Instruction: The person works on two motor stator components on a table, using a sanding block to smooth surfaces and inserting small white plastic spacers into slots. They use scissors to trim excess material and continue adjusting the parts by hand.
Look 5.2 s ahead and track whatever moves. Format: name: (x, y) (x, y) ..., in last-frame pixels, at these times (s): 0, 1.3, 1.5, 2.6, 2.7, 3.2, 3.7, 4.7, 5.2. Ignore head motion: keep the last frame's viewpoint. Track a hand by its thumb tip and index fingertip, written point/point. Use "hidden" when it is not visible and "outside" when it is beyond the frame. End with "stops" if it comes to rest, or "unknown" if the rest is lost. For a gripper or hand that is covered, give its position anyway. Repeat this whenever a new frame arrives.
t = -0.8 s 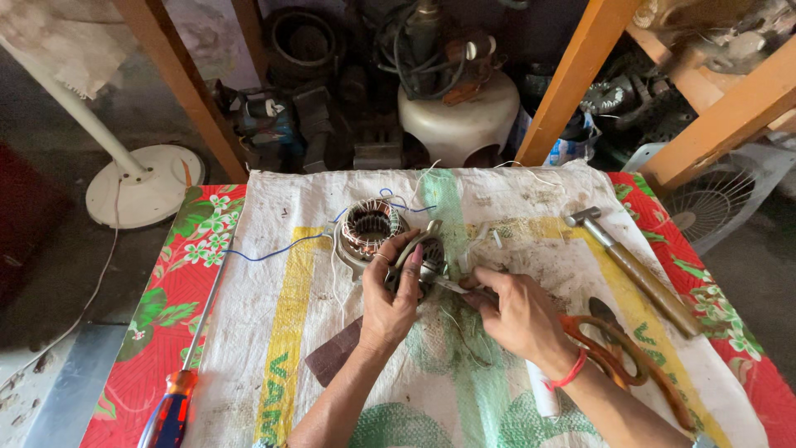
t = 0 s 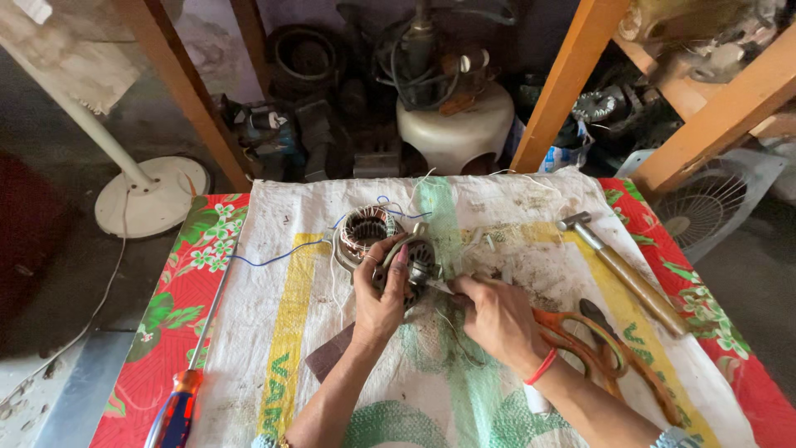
orange-handled scissors: (540, 324) (561, 307) (555, 309) (536, 306) (539, 313) (535, 326) (538, 319) (582, 298) (552, 301)
left hand: (405, 253)/(407, 240) (402, 258)/(404, 238) (400, 256)/(403, 238) (408, 253)/(407, 239) (411, 258)/(409, 241) (417, 261)/(418, 240) (414, 258)/(413, 243) (423, 269)/(419, 247) (424, 267)/(423, 247)
right hand: (473, 299)/(456, 284) (483, 293)/(476, 283) (478, 296)/(471, 286) (472, 310)/(453, 285) (473, 307)/(457, 283) (449, 295)/(458, 295) (444, 296)/(454, 293) (519, 261)/(512, 255) (449, 290)/(445, 287)

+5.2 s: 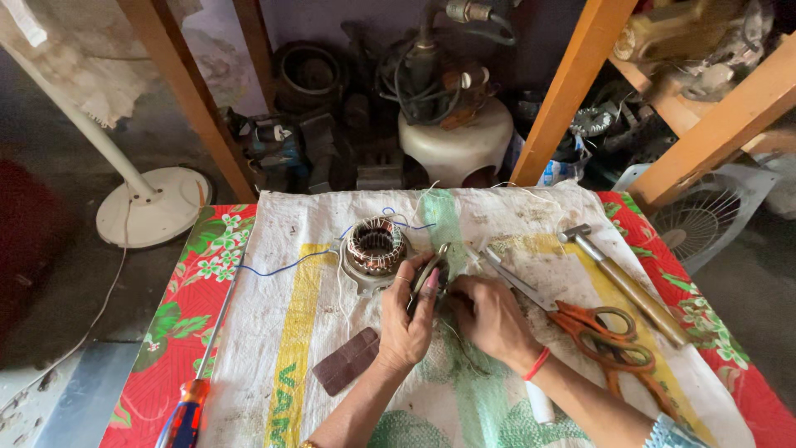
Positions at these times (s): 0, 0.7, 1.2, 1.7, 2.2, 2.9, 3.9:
round metal motor end cover: (430, 281) (426, 276) (424, 276) (426, 276) (466, 303) (454, 300) (408, 274)
left hand: (433, 276)/(432, 256) (429, 273)/(426, 254) (424, 271)/(423, 253) (427, 271)/(426, 253) (470, 323)/(466, 265) (488, 339)/(478, 280) (416, 288)/(398, 249)
right hand: (456, 299)/(451, 296) (443, 301)/(451, 293) (449, 299)/(448, 289) (450, 305)/(439, 297) (480, 300)/(472, 298) (488, 303)/(488, 291) (459, 296)/(453, 293)

